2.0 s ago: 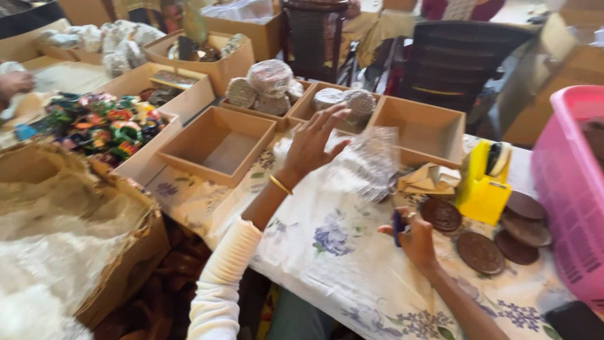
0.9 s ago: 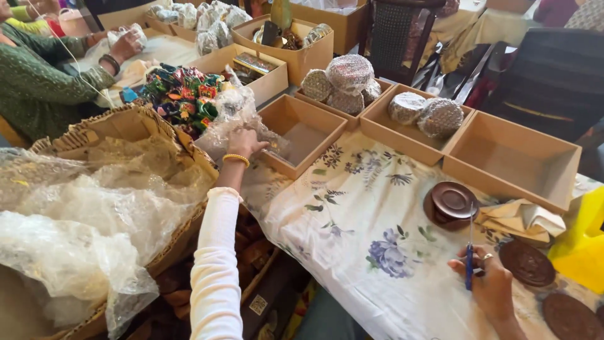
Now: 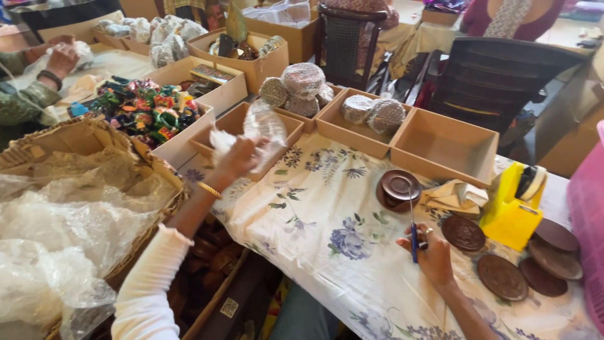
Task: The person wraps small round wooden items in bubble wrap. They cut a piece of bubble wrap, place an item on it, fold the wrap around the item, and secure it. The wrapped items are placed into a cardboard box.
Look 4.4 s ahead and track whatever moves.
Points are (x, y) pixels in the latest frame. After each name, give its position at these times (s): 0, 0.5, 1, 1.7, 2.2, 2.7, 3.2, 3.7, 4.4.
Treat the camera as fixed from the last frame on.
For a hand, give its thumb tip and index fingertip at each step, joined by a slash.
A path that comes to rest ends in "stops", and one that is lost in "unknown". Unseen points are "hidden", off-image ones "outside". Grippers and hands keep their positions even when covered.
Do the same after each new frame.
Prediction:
blue-handled scissors: (413, 232) (448, 228) (460, 232) (443, 235) (439, 235) (440, 233) (442, 232) (442, 232) (438, 235)
sheet of bubble wrap: (253, 137) (393, 206) (410, 211) (396, 188) (398, 188) (399, 201) stops
left hand: (259, 151)/(269, 142) (400, 245)/(426, 225) (438, 220)/(422, 198) (398, 164)/(396, 160) (404, 165)/(406, 160) (421, 191)/(424, 181) (422, 197)/(428, 185) (419, 195)/(425, 185) (418, 188)/(420, 185)
right hand: (398, 239)/(410, 233) (423, 225)/(444, 215) (436, 232)/(453, 222) (428, 231)/(452, 222) (422, 244)/(438, 234) (423, 244)/(438, 234) (426, 243)/(443, 233) (431, 241)/(442, 232) (421, 246)/(441, 236)

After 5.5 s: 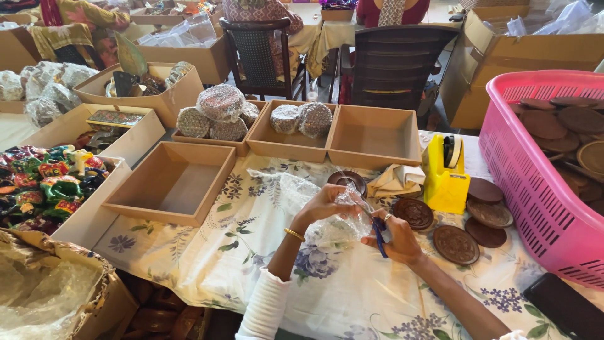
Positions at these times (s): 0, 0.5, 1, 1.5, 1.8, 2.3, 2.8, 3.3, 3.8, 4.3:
sheet of bubble wrap: (323, 206) (321, 210) (322, 208) (320, 203) (319, 204) (317, 205) (316, 205) (311, 201) stops
thin clear plastic scrap: hidden hidden hidden hidden hidden hidden hidden (345, 163) (328, 204) (347, 203)
left hand: (357, 208)/(361, 202) (353, 209)/(357, 196) (345, 196)/(350, 187) (337, 184)/(339, 181) (339, 186)/(341, 181) (350, 205)/(353, 194) (354, 207)/(359, 200) (353, 205)/(355, 198) (351, 218)/(355, 209) (353, 222)/(357, 212)
right hand: (360, 240)/(373, 217) (362, 236)/(375, 217) (376, 232)/(374, 220) (359, 238)/(374, 222) (355, 246)/(369, 224) (357, 243)/(369, 221) (358, 241)/(371, 218) (362, 237)/(372, 218) (355, 246)/(370, 223) (356, 243)/(371, 219)

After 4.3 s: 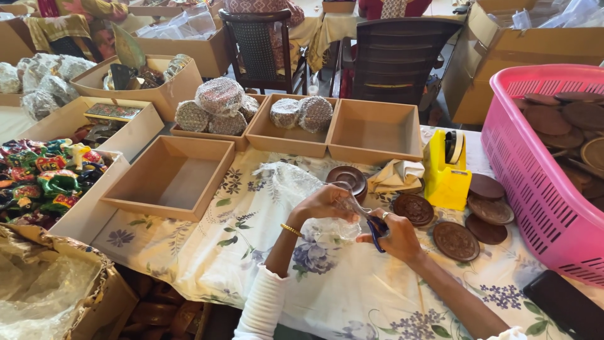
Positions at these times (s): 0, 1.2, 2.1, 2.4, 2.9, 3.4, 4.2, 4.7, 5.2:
blue-handled scissors: (370, 222) (370, 222) (411, 200) (411, 205) (417, 206) (432, 215) stops
sheet of bubble wrap: (310, 198) (312, 200) (308, 196) (306, 198) (304, 196) (301, 195) (296, 193) stops
thin clear plastic scrap: (347, 200) (344, 181) (351, 192) (362, 203) (353, 199) (367, 202) (377, 205) hidden hidden
left hand: (353, 220)/(358, 210) (341, 173)/(366, 187) (354, 195)/(357, 182) (360, 197)/(362, 197) (361, 196)/(364, 194) (359, 197)/(363, 191) (371, 206)/(373, 203) (374, 212)/(376, 195) (368, 206)/(372, 196)
right hand: (356, 241)/(372, 217) (361, 234)/(372, 216) (415, 216)/(424, 197) (432, 216)/(427, 196) (433, 211)/(431, 203) (389, 216)/(385, 210) (381, 218)/(382, 194) (460, 190)/(462, 188) outside

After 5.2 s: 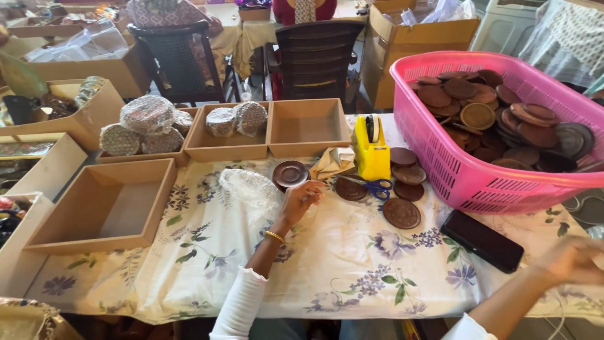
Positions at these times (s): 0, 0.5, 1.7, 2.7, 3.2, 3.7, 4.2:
sheet of bubble wrap: (251, 194) (251, 202) (305, 183) (309, 185) (308, 179) (313, 178) (224, 159)
left hand: (320, 195)/(322, 185) (302, 179)/(305, 177) (254, 177)/(234, 172) (303, 198)/(298, 190) (284, 189)/(282, 187) (270, 185)/(269, 182) (266, 182)/(272, 183)
right hand: outside (292, 218)/(299, 186) (339, 174)/(344, 178) (320, 191)/(324, 169) (335, 183)/(328, 176) (348, 171)/(349, 166) (326, 186)/(331, 173)

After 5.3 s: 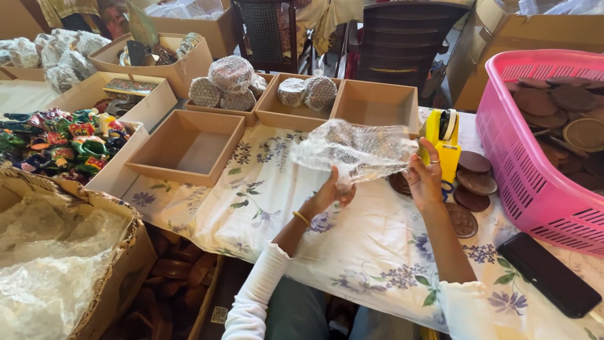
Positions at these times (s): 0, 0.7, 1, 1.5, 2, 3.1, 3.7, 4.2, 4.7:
sheet of bubble wrap: (354, 151) (324, 145) (327, 150) (332, 156) (325, 159) (319, 172) (330, 174) (344, 169) (335, 177)
round wooden coaster set: (347, 154) (347, 154) (347, 154) (346, 181) (330, 182) (329, 175) stops
left hand: (332, 168)/(350, 197) (322, 157)/(315, 154) (329, 161)/(330, 167) (320, 160)/(322, 165) (297, 160)/(286, 156) (332, 190)/(318, 154) (333, 193)/(315, 150) (333, 199)/(319, 153) (329, 201)/(313, 152)
right hand: (416, 158)/(424, 139) (377, 179)/(375, 173) (362, 190)/(368, 178) (352, 201)/(369, 167) (367, 177)/(367, 176) (348, 182)/(367, 176) (369, 165)/(369, 179) (371, 166)/(373, 158) (361, 182)/(364, 159)

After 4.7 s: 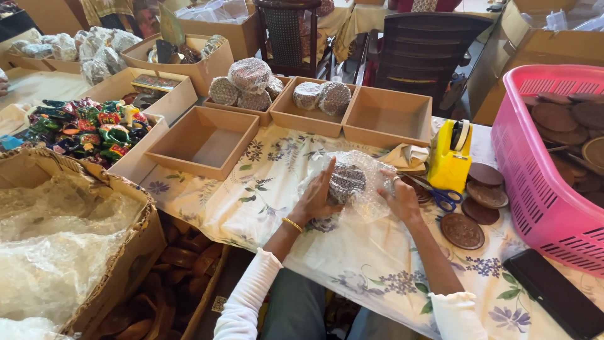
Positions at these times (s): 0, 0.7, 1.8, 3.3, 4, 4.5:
sheet of bubble wrap: (351, 183) (344, 183) (383, 161) (373, 182) stops
round wooden coaster set: (345, 182) (345, 184) (387, 168) (374, 181) stops
left hand: (343, 208)/(331, 157) (346, 210)/(327, 160) (367, 164)/(361, 150) (351, 196)/(349, 187) (354, 198)/(347, 194) (369, 190)/(381, 180)
right hand: (377, 191)/(382, 168) (365, 201)/(364, 168) (388, 179)/(395, 179) (380, 200)/(387, 188) (399, 186)/(399, 184) (369, 218)/(386, 208)

